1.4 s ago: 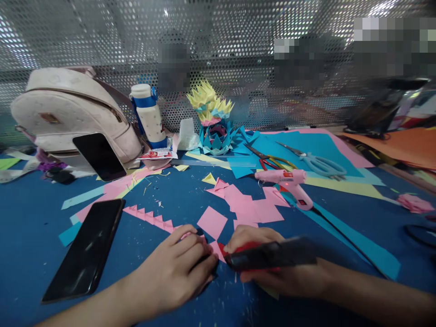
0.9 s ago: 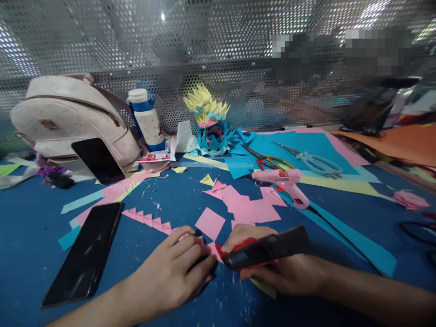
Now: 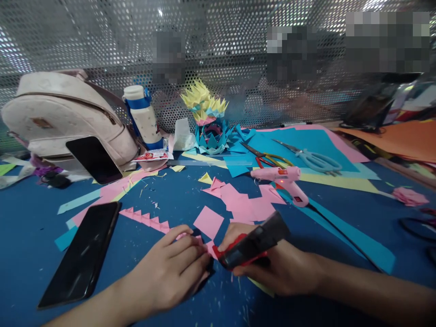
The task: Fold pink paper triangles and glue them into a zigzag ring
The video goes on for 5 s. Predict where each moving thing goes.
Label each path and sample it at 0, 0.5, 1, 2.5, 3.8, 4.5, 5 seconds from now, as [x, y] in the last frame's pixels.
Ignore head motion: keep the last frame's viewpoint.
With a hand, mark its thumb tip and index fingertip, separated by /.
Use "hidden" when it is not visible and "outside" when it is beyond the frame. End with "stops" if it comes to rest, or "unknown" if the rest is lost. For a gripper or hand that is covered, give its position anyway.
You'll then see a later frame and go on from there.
pink zigzag paper strip: [167, 228] [168, 229] [168, 229] [170, 229] [197, 245] [206, 233] [208, 227]
red utility knife: [251, 243] [255, 241] [240, 230] [247, 222] [246, 208] stops
left hand: [209, 267]/[213, 257] [210, 266]/[214, 258] [209, 264]/[215, 251] [215, 280]/[220, 260] [191, 241]/[191, 243] [180, 234]/[182, 227] [166, 221]/[169, 222]
right hand: [232, 278]/[230, 266] [245, 268]/[231, 267] [231, 251]/[228, 267] [243, 246]/[231, 254] [234, 256]/[223, 235] [250, 209]/[248, 211] [257, 196]/[257, 197]

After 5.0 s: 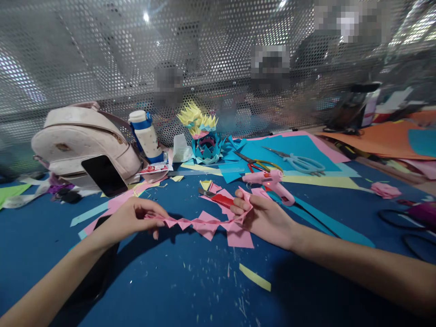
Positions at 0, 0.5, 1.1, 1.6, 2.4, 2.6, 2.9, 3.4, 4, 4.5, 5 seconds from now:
pink zigzag paper strip: [203, 225] [199, 255] [209, 263] [212, 269] [212, 267] [209, 266] [217, 263] [204, 224] [209, 217] [192, 205] [188, 204]
small yellow paper strip: [255, 277] [255, 277] [255, 277] [255, 277] [255, 277] [255, 277] [255, 277] [239, 247] [238, 247] [236, 232] [236, 245]
left hand: [167, 222]/[169, 224] [152, 217]/[164, 213] [197, 243]/[194, 251] [205, 258]/[210, 263] [212, 265]/[218, 266] [213, 264]/[214, 273] [216, 269]/[209, 278] [189, 218]/[189, 236] [191, 218]/[192, 230] [174, 203]/[176, 211] [183, 213]/[179, 213]
right hand: [243, 195]/[244, 198] [236, 210]/[235, 218] [219, 280]/[224, 274] [217, 284]/[222, 277] [216, 271]/[219, 260] [215, 272]/[219, 262] [219, 237]/[217, 239] [225, 217]/[221, 207] [227, 213]/[225, 216] [228, 212]/[222, 203] [228, 233]/[220, 242]

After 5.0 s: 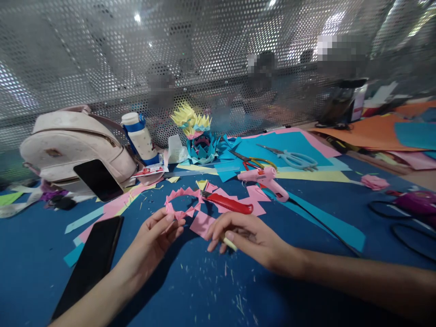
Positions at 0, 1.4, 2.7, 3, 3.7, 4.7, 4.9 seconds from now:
pink zigzag paper strip: [183, 204] [177, 200] hidden [84, 161] [74, 171] [204, 217] [205, 221]
small yellow paper strip: [230, 243] hidden hidden [218, 235] [147, 201] stops
left hand: [178, 214]/[174, 214] [173, 222]/[169, 227] unknown
right hand: [222, 232]/[215, 241] [224, 226]/[215, 203] [217, 223]/[212, 227] [211, 231]/[206, 230] [132, 191]/[132, 183] [213, 227]/[213, 228] [215, 236]/[214, 239]

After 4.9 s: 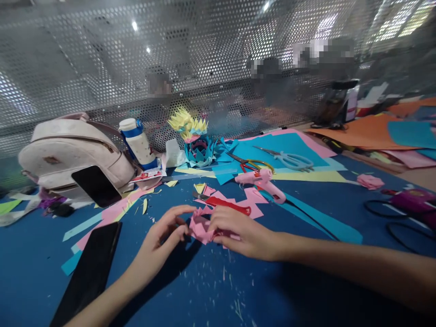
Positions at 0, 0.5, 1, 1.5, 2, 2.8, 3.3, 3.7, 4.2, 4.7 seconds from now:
pink zigzag paper strip: [202, 225] [204, 239] [200, 231] [202, 212] [190, 212] [167, 228] [164, 218] stops
pink hot glue gun: [260, 180] [260, 180] [260, 180] [260, 180] [260, 180] [260, 180] [258, 174] [257, 183] [237, 222] [235, 227]
left hand: [187, 225]/[194, 212] [197, 257]/[198, 258] [186, 259]/[196, 254] [186, 252]/[195, 251] [188, 250]/[190, 245] [192, 259]/[203, 255] [186, 246]/[197, 246] [189, 246]/[196, 245] stops
right hand: [212, 240]/[211, 243] [220, 242]/[209, 239] [217, 224]/[206, 205] [217, 214]/[216, 225] [211, 217]/[203, 209] [278, 194]/[290, 205] [261, 184]/[265, 185] [257, 195]/[271, 209] [245, 234]/[248, 240] [239, 236]/[240, 240]

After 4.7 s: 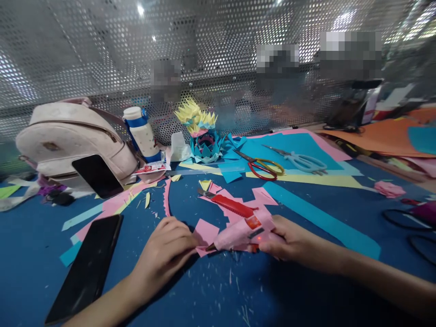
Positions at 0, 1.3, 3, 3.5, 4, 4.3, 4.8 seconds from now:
pink zigzag paper strip: [168, 213] [165, 212] [164, 213] [161, 215] [160, 215] [160, 216] [157, 218]
pink hot glue gun: [247, 231] [252, 227] [253, 226] [278, 182] [301, 183] [313, 183] [326, 188]
right hand: [253, 241]/[250, 244] [259, 243]/[241, 239] [261, 238]/[256, 241] [276, 194]/[274, 198] unknown

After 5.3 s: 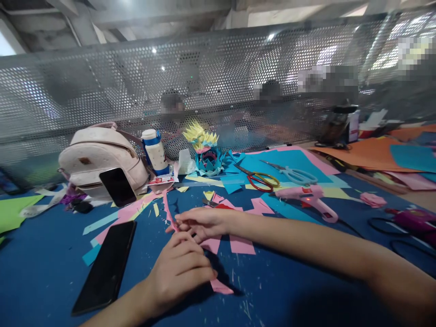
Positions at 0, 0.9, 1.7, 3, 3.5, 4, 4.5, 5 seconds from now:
pink zigzag paper strip: [174, 227] [210, 235] [225, 242] [217, 241] [220, 245] [216, 242] [220, 245] [220, 250]
left hand: [208, 272]/[219, 273] [212, 263]/[218, 269] [200, 238]/[205, 241] [204, 248]/[210, 240] [206, 253]/[214, 244] [207, 253]/[215, 244] [209, 257]/[217, 248] [211, 256]/[218, 247]
right hand: [172, 219]/[174, 231] [224, 223]/[215, 219] [247, 279]/[247, 266] [235, 233]/[234, 242] [232, 256]/[238, 256] [231, 236]/[223, 246] [228, 249]/[235, 248] [225, 250]/[233, 251]

